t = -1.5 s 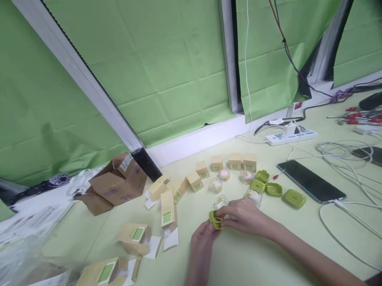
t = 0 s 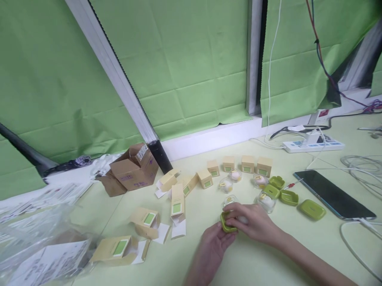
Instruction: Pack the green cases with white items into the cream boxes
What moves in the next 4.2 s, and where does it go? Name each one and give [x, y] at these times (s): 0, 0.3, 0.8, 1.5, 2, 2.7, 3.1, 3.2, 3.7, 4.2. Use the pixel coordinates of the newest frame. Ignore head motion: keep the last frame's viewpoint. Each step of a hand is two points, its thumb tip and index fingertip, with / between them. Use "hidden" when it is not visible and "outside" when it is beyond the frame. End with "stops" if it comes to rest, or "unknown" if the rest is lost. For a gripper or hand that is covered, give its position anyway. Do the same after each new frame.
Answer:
green case lid: [227, 223] [229, 225] [224, 232] [231, 236] [238, 234] [234, 208] [225, 211] [222, 214] [224, 219] [224, 227]
white egg-shaped item: [242, 220] [244, 221] [243, 223] [245, 234] [252, 233] [249, 210] [231, 205] [228, 208] [230, 218] [231, 226]
left hand: [221, 223]/[229, 221] [229, 228]/[234, 225] [223, 230]/[232, 231] unknown
right hand: [228, 219]/[223, 214] [230, 220]/[225, 213] [231, 228]/[222, 218] [231, 253]/[222, 226] [235, 247]/[226, 224] [238, 211]/[234, 192] [230, 211]/[225, 199] [229, 214]/[223, 203] [230, 230]/[223, 217] [228, 235]/[220, 225]

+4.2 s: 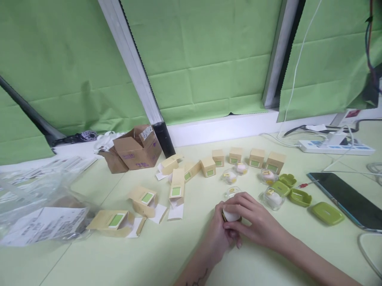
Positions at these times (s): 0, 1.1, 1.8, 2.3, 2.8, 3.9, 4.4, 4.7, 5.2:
green case lid: [224, 214] [224, 210] [222, 205] [239, 184] [241, 203] [240, 202] [241, 204] [240, 205] [241, 178]
white egg-shaped item: [232, 215] [227, 209] [225, 206] hidden hidden hidden hidden hidden hidden
clear plastic case base: [233, 191] [233, 191] [233, 191] [233, 191] [237, 213] [237, 211] [236, 212] [237, 214] [239, 208]
cream box with green label: [177, 186] [177, 186] [177, 186] [177, 178] [206, 193] [209, 202] [208, 202] [209, 202] [226, 211]
left hand: [224, 200]/[236, 211] [236, 207]/[228, 203] [231, 202]/[226, 200] [184, 180]/[176, 176] [202, 187]/[192, 175] [204, 193]/[203, 184] [203, 192]/[203, 184] [204, 192]/[203, 183] [232, 218]/[224, 189]
right hand: [228, 223]/[221, 212] [242, 213]/[235, 212] [238, 215]/[232, 205] [233, 189]/[232, 178] [244, 212]/[231, 199] [239, 213]/[229, 196] [241, 212]/[231, 198] [241, 214]/[229, 199] [241, 186]/[237, 170]

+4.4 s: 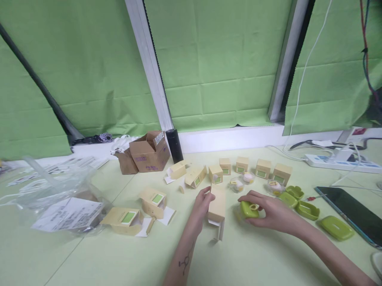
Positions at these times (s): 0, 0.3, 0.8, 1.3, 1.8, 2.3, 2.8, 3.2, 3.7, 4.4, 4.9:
green case lid: [249, 210] [249, 211] [250, 185] [251, 193] hidden hidden hidden hidden hidden hidden hidden
clear plastic case base: [245, 218] [246, 219] [249, 212] [252, 203] hidden hidden hidden hidden hidden hidden hidden
cream box with green label: [217, 207] [218, 207] [236, 215] [232, 216] [238, 222] [223, 204] [229, 204] [240, 211] [242, 214] [225, 195] [222, 182]
white egg-shaped item: [237, 186] [237, 186] [237, 186] [237, 186] [237, 186] [237, 186] [237, 186] [237, 186] [237, 186] [242, 188] [247, 190]
clear plastic case base: [236, 188] [236, 188] [236, 188] [236, 188] [236, 188] [236, 188] [236, 188] [236, 188] [236, 188] [238, 182] [245, 194]
left hand: [213, 196]/[212, 189] [214, 196]/[212, 188] [242, 221]/[234, 194] [244, 226]/[235, 201] [242, 218]/[237, 201] [225, 198]/[227, 191] [232, 201]/[232, 188] [246, 219]/[233, 197] [249, 227]/[236, 204] [226, 200]/[221, 189] [242, 201]/[229, 184]
right hand: [250, 218]/[240, 204] [250, 220]/[237, 205] [250, 192]/[245, 178] [254, 198]/[247, 188] [245, 195]/[241, 206] [231, 221]/[228, 224] [239, 218]/[235, 209] [242, 203]/[239, 196] [243, 198]/[239, 205] [236, 190]/[231, 176] [253, 182]/[240, 185]

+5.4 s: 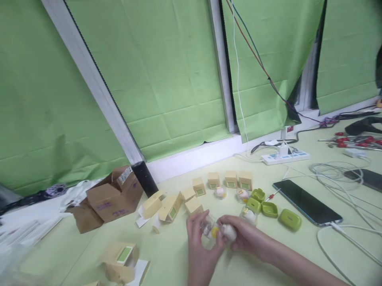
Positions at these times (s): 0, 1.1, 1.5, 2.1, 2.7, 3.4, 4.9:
green case lid: [290, 220] [208, 236] [228, 246] [222, 232] [223, 238] [226, 240] [223, 233]
white egg-shaped item: [229, 232] [234, 220] [240, 217] [237, 221] [234, 237] hidden [234, 233]
left hand: [217, 233]/[209, 214] [202, 227]/[205, 227] [213, 239]/[222, 236] [209, 231]/[217, 226] [210, 231]/[222, 233] [215, 235]/[223, 242] [214, 233]/[214, 228]
right hand: [221, 216]/[218, 224] [223, 209]/[222, 221] [232, 205]/[228, 209] [225, 211]/[222, 206] [224, 235]/[219, 237] [225, 239]/[227, 247] [225, 244]/[217, 226]

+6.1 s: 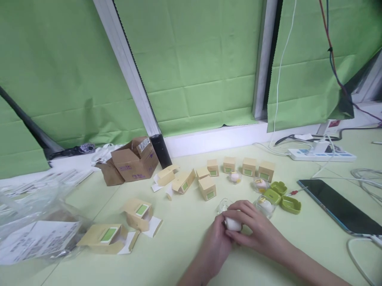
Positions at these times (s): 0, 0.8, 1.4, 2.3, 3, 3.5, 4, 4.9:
green case lid: [226, 223] [226, 225] [224, 217] [227, 219] [230, 224] [245, 201] [236, 223] hidden
white egg-shaped item: [233, 224] [235, 224] [226, 222] [230, 225] [237, 227] [239, 201] hidden hidden
clear plastic case base: [223, 207] [223, 207] [223, 207] [223, 207] [223, 207] [227, 213] [228, 226] [240, 190]
cream box with green label: [183, 181] [183, 181] [183, 181] [183, 181] [183, 181] [183, 181] [183, 181] [240, 231]
left hand: [228, 214]/[236, 214] [228, 214]/[236, 211] [236, 222]/[230, 211] [237, 228]/[225, 215] [224, 215]/[236, 220] [234, 224]/[224, 204] [228, 240]/[224, 208] [238, 235]/[227, 206]
right hand: [233, 230]/[221, 218] [234, 230]/[222, 223] [238, 233]/[227, 216] [238, 236]/[228, 219] [236, 235]/[228, 225] [238, 207]/[235, 192] [234, 236]/[219, 216] [243, 195]/[241, 186]

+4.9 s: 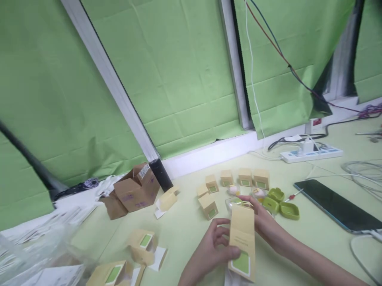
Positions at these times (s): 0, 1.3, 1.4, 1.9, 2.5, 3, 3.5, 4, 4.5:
cream box with green label: [242, 248] [218, 228] [219, 227] [228, 237] [231, 239] [236, 235] [235, 237] [185, 211] [189, 199]
clear case with white item: [265, 218] [265, 218] [265, 218] [265, 218] [265, 218] [265, 218] [265, 218] [265, 218] [255, 221]
left hand: [238, 253]/[227, 222] [213, 225]/[220, 220] [214, 226]/[220, 220] [229, 241]/[223, 220] [238, 255]/[230, 232] [238, 257]/[223, 225] [239, 256]/[226, 226] [188, 216]/[183, 209] [227, 228]/[218, 211]
right hand: [239, 209]/[237, 200] [236, 262]/[222, 255] [237, 259]/[224, 256] [234, 244]/[228, 212] [241, 237]/[234, 230] [232, 217]/[234, 220] [230, 218]/[231, 223] [249, 204]/[243, 200] [258, 235]/[244, 218]

